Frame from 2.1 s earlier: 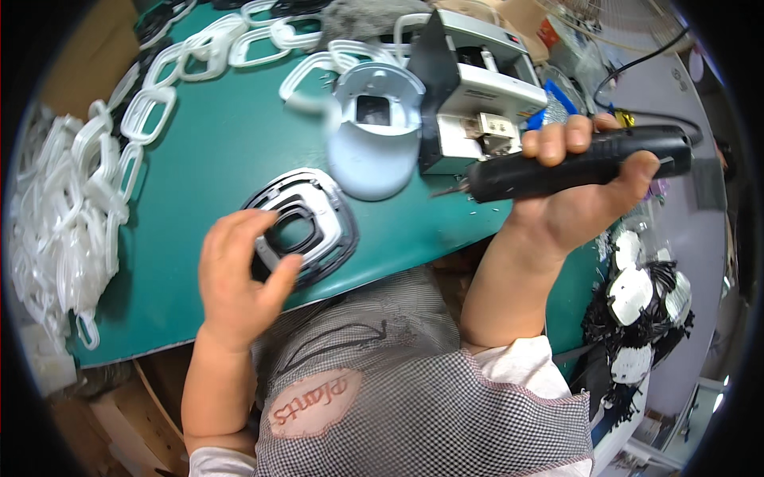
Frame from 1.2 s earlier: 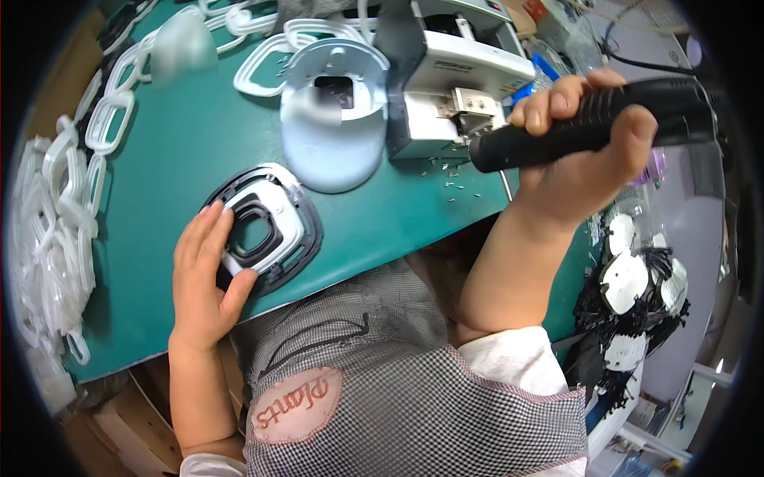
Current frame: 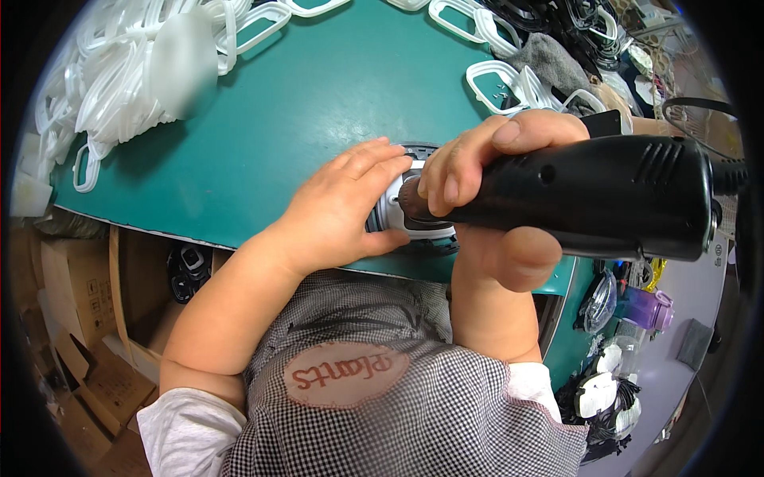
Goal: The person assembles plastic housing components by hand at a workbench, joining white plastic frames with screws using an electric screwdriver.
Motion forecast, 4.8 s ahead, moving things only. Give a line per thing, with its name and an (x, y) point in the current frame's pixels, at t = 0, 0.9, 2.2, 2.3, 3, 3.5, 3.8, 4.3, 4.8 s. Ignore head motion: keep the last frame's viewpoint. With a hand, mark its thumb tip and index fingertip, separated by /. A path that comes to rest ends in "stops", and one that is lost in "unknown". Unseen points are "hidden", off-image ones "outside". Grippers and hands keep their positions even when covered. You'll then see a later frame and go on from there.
black electric screwdriver: (561, 194) (620, 236) (617, 171) (616, 173) (595, 181) (594, 174) (591, 176) (589, 178) (584, 174)
black housing with white frame: (412, 200) (334, 203) hidden hidden hidden hidden hidden hidden hidden
black plastic housing: hidden hidden (513, 10) (515, 8) (398, 186) stops
white plastic frame: (257, 27) (257, 27) (257, 27) (257, 27) (257, 27) (301, 3) (309, 18) (371, 140) (365, 179)
left hand: (397, 231)/(407, 160) (335, 277)/(313, 229) (504, 19)/(504, 4) (504, 18)/(505, 3) (401, 229)/(399, 191) outside outside (359, 117)/(375, 117) (337, 215)/(342, 203)
right hand: (535, 287)/(496, 115) (687, 306)/(676, 192) (636, 199)/(589, 147) (636, 199)/(588, 147) (646, 208)/(617, 150) (644, 198)/(612, 140) (642, 198)/(609, 141) (650, 198)/(624, 145) (645, 186)/(625, 144)

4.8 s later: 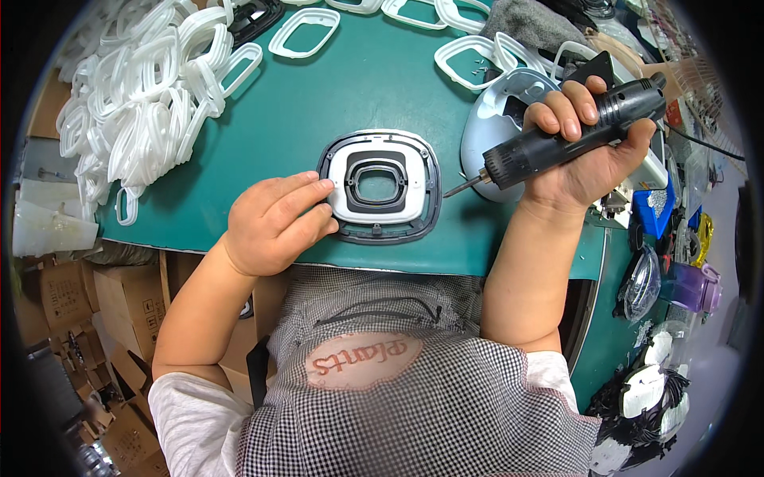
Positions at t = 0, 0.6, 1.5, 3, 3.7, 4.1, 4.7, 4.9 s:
black electric screwdriver: (573, 134) (625, 172) (701, 251) (621, 191) (696, 227) (699, 258) stops
black plastic housing: (378, 186) (385, 189) (413, 204) stops
white plastic frame: (377, 182) (374, 190) (383, 200) (407, 204) (388, 201) stops
left hand: (328, 219)/(323, 208) (367, 225)/(385, 157) (388, 236)/(407, 168) (396, 237)/(411, 169) (392, 236)/(404, 166) (383, 233)/(400, 162) (382, 234)/(402, 164) unknown
right hand: (652, 132)/(608, 83) (701, 217)/(666, 119) (727, 270)/(717, 218) (648, 251)/(587, 120) (728, 233)/(709, 192) (732, 279)/(721, 219) (730, 273)/(716, 223) (730, 280)/(718, 227)

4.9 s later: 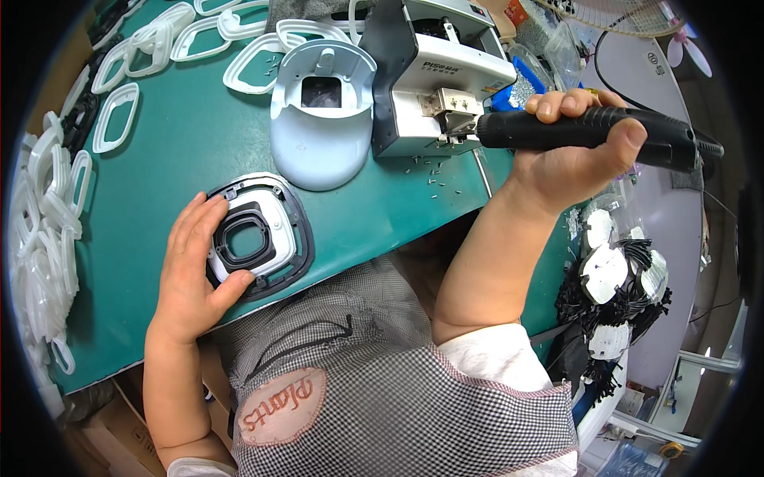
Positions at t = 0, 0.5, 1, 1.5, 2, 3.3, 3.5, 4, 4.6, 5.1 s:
black electric screwdriver: (585, 132) (576, 129) (254, 266) (122, 272) (150, 266) (317, 123) (289, 108) (302, 98) (304, 96) (364, 80)
black plastic housing: (253, 236) (251, 237) (247, 235) (240, 236) (238, 238) (134, 403) hidden hidden hidden hidden
white plastic frame: (250, 235) (249, 236) (244, 234) (234, 237) (234, 240) (133, 402) hidden hidden hidden hidden
black plastic housing: (80, 123) (80, 123) (80, 123) (80, 123) (80, 123) (80, 123) (80, 123) (80, 123) (102, 60) (210, 231)
right hand: (646, 136)/(602, 88) (634, 128)/(583, 79) (447, 404)/(191, 147) (120, 358)/(123, 184) (147, 335)/(137, 181) (430, 91)/(324, 24) (344, 83)/(293, 42) (304, 129)/(298, 78) (278, 146)/(282, 83) (483, 56)/(358, 16)

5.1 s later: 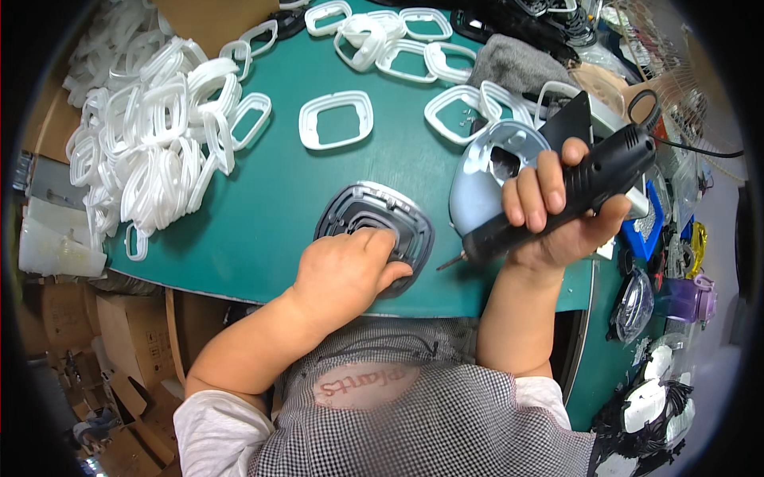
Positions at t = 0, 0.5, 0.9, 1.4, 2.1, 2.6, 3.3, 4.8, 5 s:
black electric screwdriver: (561, 194) (549, 193) (549, 192) (551, 192) (557, 196) (561, 201) (564, 201) (624, 270) (574, 253)
black plastic housing: (374, 236) (386, 241) (385, 241) (395, 248) (395, 248) (395, 248) (401, 240) stops
white plastic frame: (335, 120) (335, 120) (335, 120) (336, 123) (369, 257) (392, 245) (398, 237) (404, 240) (405, 241)
left hand: (399, 274)/(387, 248) (343, 267)/(367, 234) (369, 279)/(372, 247) (324, 156)/(321, 138) (362, 287)/(377, 283) (397, 274)/(428, 295) (402, 270)/(396, 208) (389, 271)/(395, 212) (391, 272)/(395, 212)
right hand: (635, 209)/(576, 147) (628, 193)/(569, 137) (628, 199)/(571, 140) (627, 204)/(570, 144) (634, 207)/(580, 145) (638, 213)/(590, 154) (642, 216)/(594, 157) (666, 348)/(656, 220) (619, 342)/(581, 192)

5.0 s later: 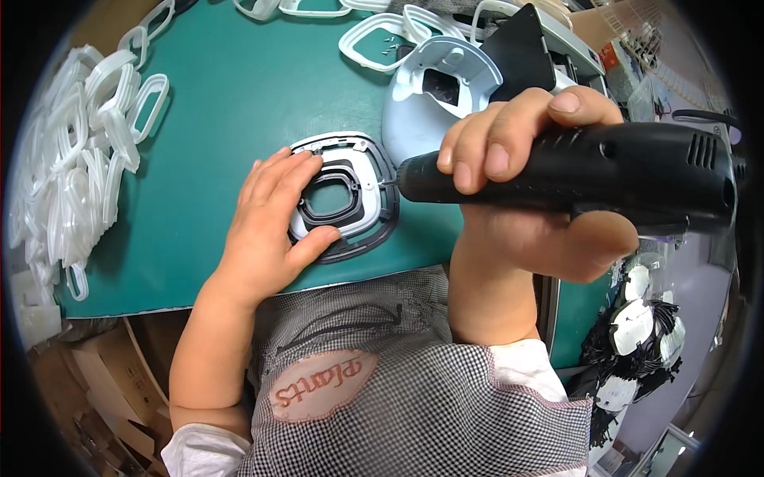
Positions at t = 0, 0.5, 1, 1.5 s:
black electric screwdriver: (567, 171) (516, 131) (645, 183) (665, 192)
right hand: (639, 285)/(565, 86) (496, 197)/(431, 41) (703, 235)/(658, 125) (706, 204)/(679, 157)

